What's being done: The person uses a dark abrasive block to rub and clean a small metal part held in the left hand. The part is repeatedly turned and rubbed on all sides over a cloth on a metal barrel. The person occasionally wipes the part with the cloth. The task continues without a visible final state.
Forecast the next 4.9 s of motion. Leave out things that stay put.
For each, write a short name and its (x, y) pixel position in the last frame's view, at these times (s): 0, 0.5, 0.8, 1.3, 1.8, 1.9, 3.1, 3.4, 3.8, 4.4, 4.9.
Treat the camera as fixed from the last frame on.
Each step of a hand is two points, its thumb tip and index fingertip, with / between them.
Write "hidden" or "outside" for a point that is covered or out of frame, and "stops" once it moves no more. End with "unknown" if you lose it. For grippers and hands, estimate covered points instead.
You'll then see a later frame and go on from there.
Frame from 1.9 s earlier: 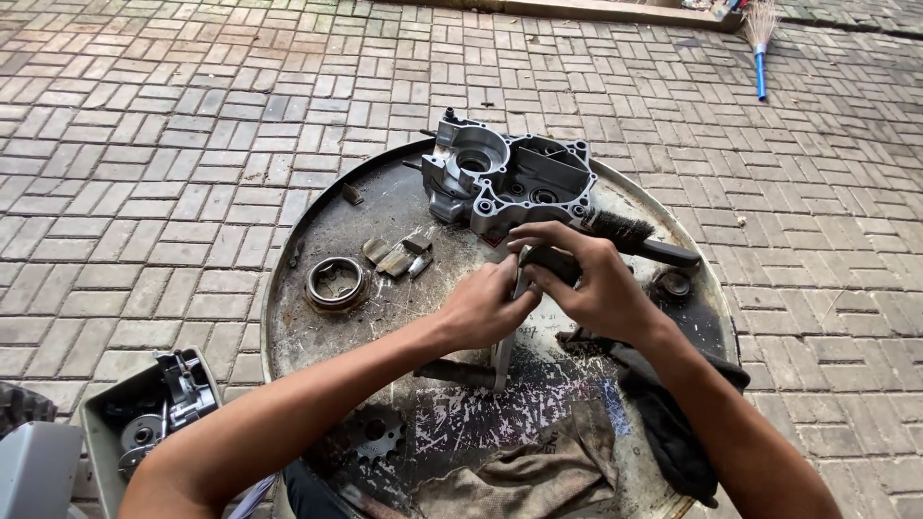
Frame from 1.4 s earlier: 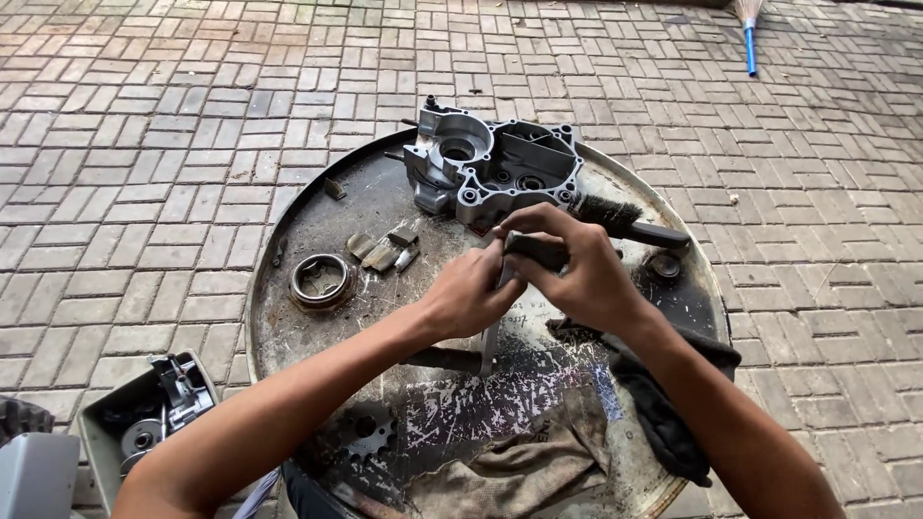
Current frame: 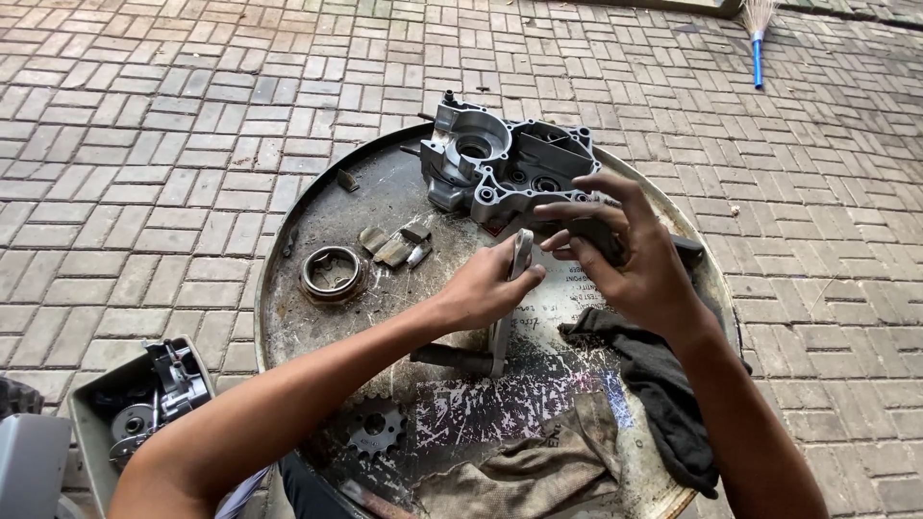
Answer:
dark abrasive block: (591, 239) (558, 247) (556, 253) (558, 252) (554, 256) (554, 257) (556, 251) (555, 250) (550, 252) (560, 241) (582, 243)
left hand: (544, 272)/(528, 277) (540, 274)/(547, 257) (535, 281)/(548, 243) (539, 297)/(538, 266) (538, 295)/(526, 275) (539, 294)/(527, 276) (536, 296)/(532, 244) (537, 294)/(535, 248) (537, 285)/(537, 245) (537, 295)/(542, 270) (532, 294)/(544, 262)
right hand: (574, 245)/(573, 178) (542, 255)/(526, 238) (534, 261)/(528, 241) (537, 259)/(527, 215) (534, 256)/(518, 232) (533, 255)/(519, 231) (534, 257)/(524, 211) (533, 260)/(524, 215) (535, 265)/(527, 230) (544, 244)/(532, 213) (549, 239)/(553, 223)

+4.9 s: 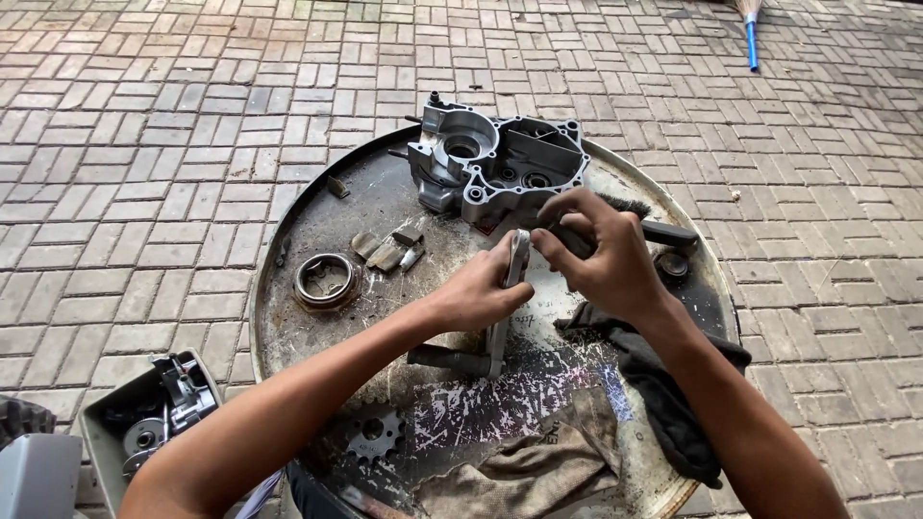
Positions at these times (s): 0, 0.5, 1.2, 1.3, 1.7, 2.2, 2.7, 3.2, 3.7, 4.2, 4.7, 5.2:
dark abrasive block: (568, 238) (544, 247) (538, 240) (547, 242) (554, 245) (553, 234) (552, 242) (542, 238) (545, 238) (540, 238) (540, 238) (549, 234)
left hand: (524, 291)/(536, 258) (526, 286)/(523, 237) (530, 287)/(512, 304) (533, 288)/(520, 286) (530, 289)/(523, 284) (537, 297)/(526, 294) (527, 284)/(531, 270) (531, 288)/(519, 283) (542, 293)/(527, 286) (531, 295)/(517, 297) (535, 299)/(522, 297) (532, 297)/(528, 289)
right hand: (535, 235)/(539, 219) (527, 255)/(521, 219) (516, 255)/(509, 227) (523, 258)/(509, 228) (526, 260)/(513, 230) (536, 244)/(512, 229) (527, 251)/(525, 230) (524, 241)/(506, 232) (525, 243)/(508, 243) (511, 243)/(509, 249) (519, 241)/(510, 249) (529, 232)/(515, 251)

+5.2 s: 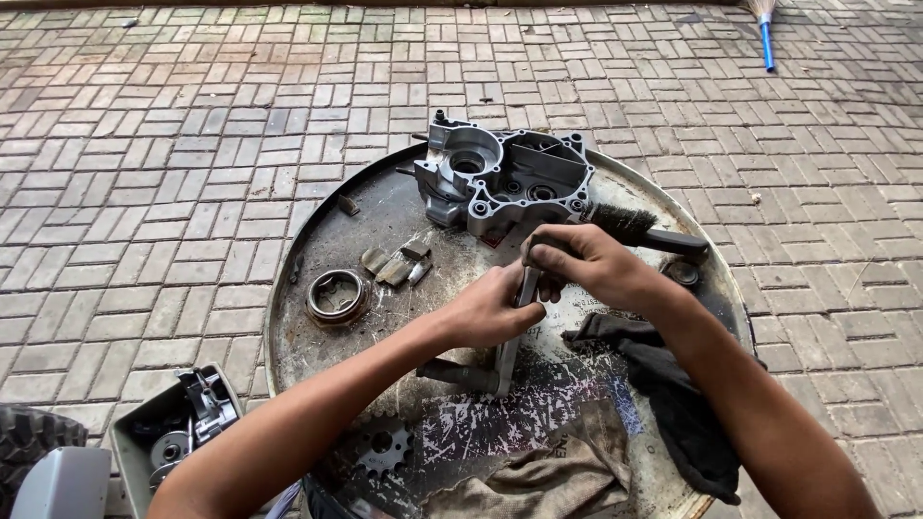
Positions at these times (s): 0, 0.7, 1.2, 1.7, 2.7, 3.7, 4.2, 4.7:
L-shaped metal lever: (513, 334) (514, 336) (514, 337) (520, 356) (512, 332) (514, 333) (511, 326) (509, 317)
dark abrasive block: (551, 248) (554, 252) (550, 263) (584, 232) (545, 254) (534, 254) (547, 267) (550, 271)
left hand: (537, 310)/(533, 302) (540, 309)/(535, 305) (536, 311)/(533, 300) (546, 339)/(560, 317) (540, 303)/(530, 311) (538, 310)/(521, 322) (533, 303)/(523, 284) (529, 297)/(517, 279)
right hand: (531, 246)/(518, 265) (526, 252)/(518, 260) (520, 269)/(514, 256) (565, 233)/(557, 231) (523, 264)/(510, 256) (516, 260)/(507, 255) (522, 275)/(506, 238) (527, 275)/(507, 240)

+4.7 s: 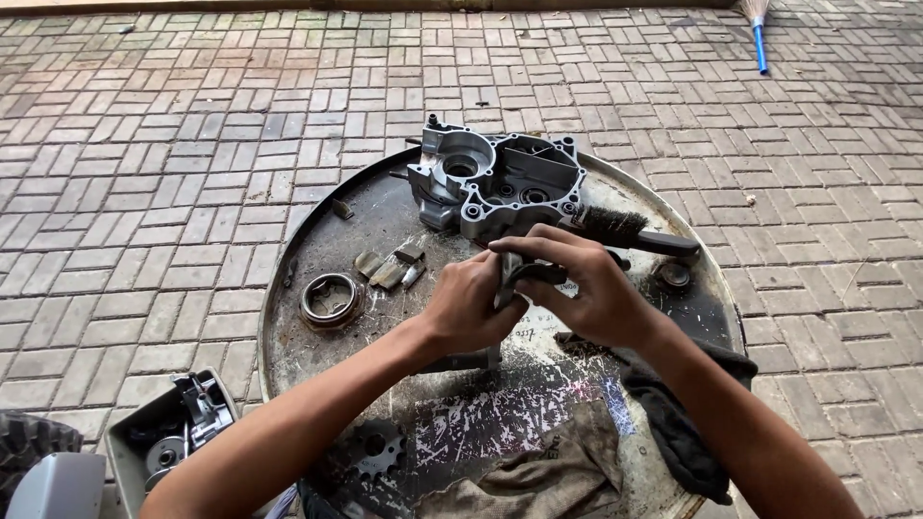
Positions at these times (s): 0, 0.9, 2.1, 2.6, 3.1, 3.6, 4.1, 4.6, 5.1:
right hand: (514, 279)/(494, 244) (508, 283)/(490, 239) (528, 285)/(497, 247) (530, 281)/(500, 245) (525, 285)/(499, 245) (510, 282)/(492, 254) (529, 277)/(495, 254) (519, 292)/(497, 253) (521, 297)/(501, 262)

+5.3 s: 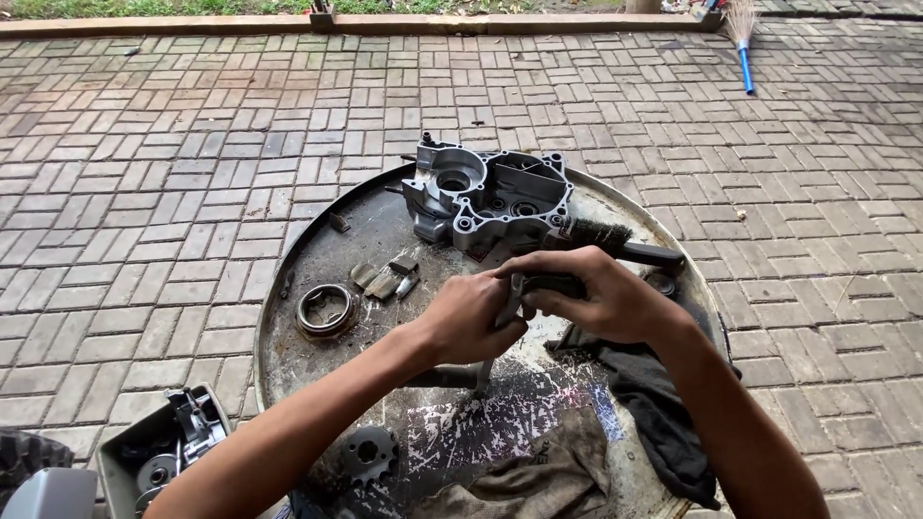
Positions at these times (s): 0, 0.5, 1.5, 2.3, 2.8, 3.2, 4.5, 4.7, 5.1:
dark abrasive block: (554, 285) (557, 281) (551, 289) (545, 291) (548, 282) (548, 277) (541, 275) (542, 287) (536, 293)
left hand: (517, 330)/(500, 317) (519, 332)/(527, 272) (514, 328)/(530, 268) (515, 324)/(525, 275) (517, 325)/(520, 283) (517, 326)/(505, 310) (519, 331)/(534, 259) (522, 333)/(518, 307) (515, 331)/(492, 322)
right hand: (523, 297)/(492, 272) (525, 298)/(497, 281) (520, 296)/(502, 282) (510, 302)/(492, 273) (511, 297)/(494, 278) (513, 303)/(495, 280) (518, 271)/(499, 288) (513, 296)/(494, 291) (500, 307)/(475, 268)

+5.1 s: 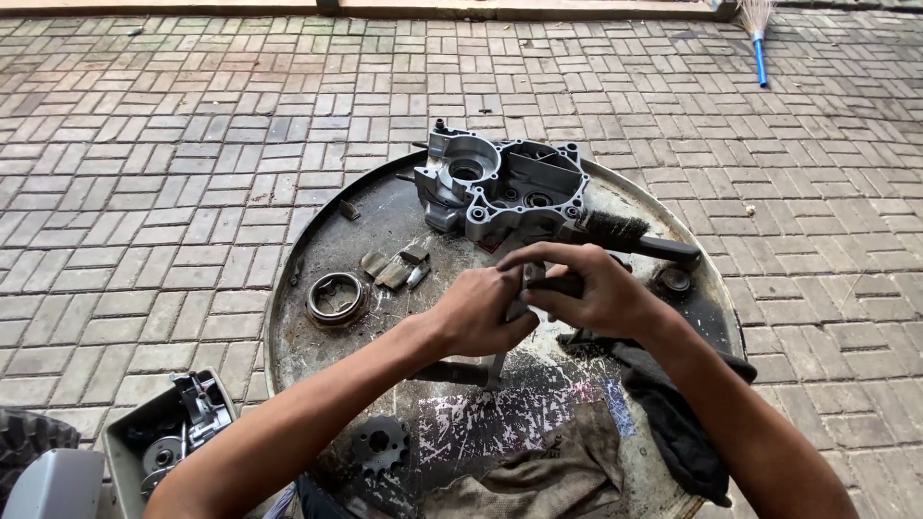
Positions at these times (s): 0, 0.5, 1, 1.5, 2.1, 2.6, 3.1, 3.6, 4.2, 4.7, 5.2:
L-shaped metal lever: (508, 333) (509, 334) (496, 349) stops
dark abrasive block: (555, 285) (566, 252) (556, 271) (555, 260) (542, 266) (535, 258) (545, 251) (542, 261) (547, 259) stops
left hand: (529, 323)/(506, 314) (531, 329)/(526, 310) (519, 339)/(532, 333) (523, 339)/(534, 330) (527, 328)/(525, 337) (519, 319)/(526, 330) (526, 327)/(513, 332) (526, 328)/(506, 339) stops
right hand: (517, 298)/(493, 258) (551, 254)/(528, 248) (542, 286)/(538, 276) (541, 279)/(535, 258) (529, 282)/(526, 283) (520, 264)/(522, 277) (525, 255)/(528, 276) (520, 274)/(528, 283) (523, 264)/(527, 283) (526, 257)/(534, 282) (525, 268)/(512, 275)

